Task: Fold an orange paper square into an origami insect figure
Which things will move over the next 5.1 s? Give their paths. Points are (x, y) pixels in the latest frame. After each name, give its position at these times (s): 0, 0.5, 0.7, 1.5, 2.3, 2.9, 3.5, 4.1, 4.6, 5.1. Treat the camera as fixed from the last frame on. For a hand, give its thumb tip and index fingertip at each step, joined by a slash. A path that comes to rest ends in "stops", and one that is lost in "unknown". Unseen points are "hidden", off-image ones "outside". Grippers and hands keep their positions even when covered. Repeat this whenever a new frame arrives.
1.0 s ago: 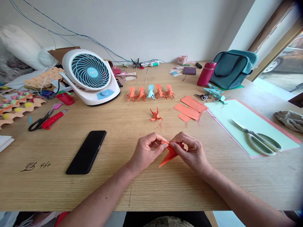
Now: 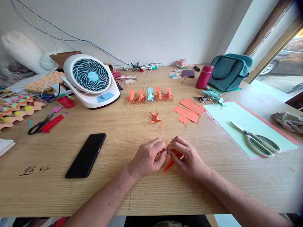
partly folded orange paper: (171, 158) (172, 156) (172, 156) (172, 148) (177, 144) (178, 144) (179, 146) (176, 156) (176, 155) (183, 147)
left hand: (163, 151)/(165, 155) (163, 148)/(165, 153) (164, 148)/(166, 154) (163, 142)/(163, 146) (161, 141)/(162, 145) (160, 144)/(161, 148) (163, 148)/(164, 150) (167, 150)/(166, 156) (167, 152)/(165, 158) (167, 152)/(164, 157)
right hand: (170, 151)/(168, 155) (171, 148)/(170, 152) (171, 149)/(169, 152) (174, 142)/(172, 144) (178, 138)/(177, 142) (180, 138)/(179, 143) (179, 141)/(179, 146) (172, 151)/(173, 155) (174, 150)/(173, 154) (183, 141)/(182, 145)

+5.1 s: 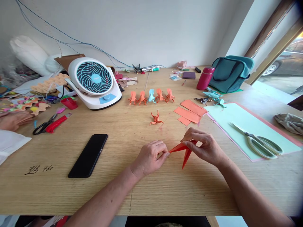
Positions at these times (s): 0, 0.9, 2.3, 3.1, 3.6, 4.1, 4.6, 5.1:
partly folded orange paper: (184, 148) (177, 140) (170, 139) (165, 139) (161, 139) (162, 141) (162, 141) (163, 143)
left hand: (168, 152)/(165, 157) (168, 148)/(167, 150) (172, 149)/(166, 150) (172, 150)/(166, 150) (170, 145)/(160, 150) (169, 144)/(161, 149) (166, 142)/(161, 146) (168, 144)/(163, 149)
right hand: (184, 142)/(183, 146) (181, 140)/(180, 126) (170, 148)/(169, 151) (165, 153)/(172, 160) (163, 157)/(174, 161) (164, 155)/(174, 162) (164, 156)/(177, 161) (164, 155)/(172, 162)

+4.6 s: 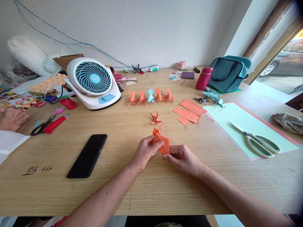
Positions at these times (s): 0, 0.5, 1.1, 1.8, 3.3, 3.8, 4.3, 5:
partly folded orange paper: (161, 141) (162, 143) (164, 146) (163, 150) (162, 136) stops
left hand: (165, 141)/(160, 146) (167, 143)/(162, 148) (166, 143)/(162, 150) (164, 141)/(159, 151) (171, 147)/(165, 149) stops
right hand: (163, 156)/(176, 161) (163, 155)/(171, 162) (162, 155)/(173, 162) (162, 158)/(172, 166) (164, 152)/(170, 158) (163, 152)/(171, 159) (163, 152)/(173, 159) (164, 154)/(178, 160)

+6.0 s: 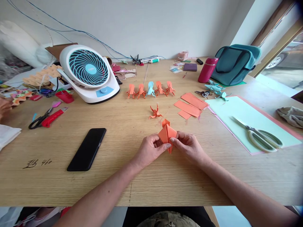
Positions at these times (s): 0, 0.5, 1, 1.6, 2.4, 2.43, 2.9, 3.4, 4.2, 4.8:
partly folded orange paper: (168, 134) (166, 139) (168, 149) (165, 144) (166, 142) (167, 142) (165, 145) (166, 145) (169, 150) (167, 150)
left hand: (172, 144)/(167, 145) (166, 137)/(157, 144) (170, 145)/(160, 149) (165, 136)/(160, 143) (164, 133)/(161, 142) (164, 133)/(161, 142) (161, 133)/(158, 144) (162, 132)/(165, 132) (163, 134)/(159, 142) (164, 137)/(159, 143)
right hand: (169, 140)/(174, 147) (167, 142)/(176, 149) (171, 136)/(172, 141) (172, 138)/(169, 136) (172, 140)/(167, 137) (172, 140)/(167, 137) (173, 142)/(167, 139) (173, 140)/(169, 141) (173, 142)/(168, 143) (173, 144)/(167, 145)

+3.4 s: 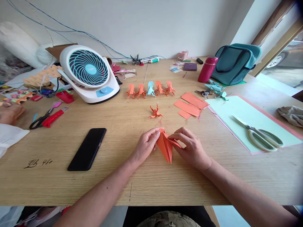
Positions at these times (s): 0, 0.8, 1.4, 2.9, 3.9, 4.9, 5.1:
left hand: (162, 132)/(165, 132) (163, 134)/(159, 142) (163, 137)/(159, 143) (164, 133)/(164, 138) (162, 130)/(160, 138) (158, 142)/(169, 140) (158, 143)/(169, 142)
right hand: (173, 140)/(169, 140) (173, 142)/(168, 143) (173, 143)/(167, 145) (176, 144)/(169, 142) (176, 146)/(169, 145) (173, 145)/(168, 145) (172, 145)/(167, 146)

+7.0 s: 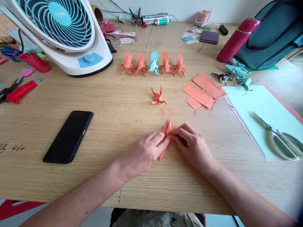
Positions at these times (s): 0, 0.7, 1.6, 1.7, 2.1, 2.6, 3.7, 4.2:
left hand: (159, 144)/(170, 138) (159, 148)/(167, 140) (160, 147)/(168, 137) (161, 148)/(170, 137) (157, 147)/(169, 137) (156, 148)/(167, 140) (154, 143)/(169, 135) (162, 137)/(167, 138)
right hand: (175, 136)/(170, 136) (178, 135)/(171, 134) (178, 148)/(170, 143) (178, 148)/(170, 144) (180, 148)/(168, 138) (173, 142)/(167, 130) (175, 141)/(167, 138) (175, 141)/(170, 143)

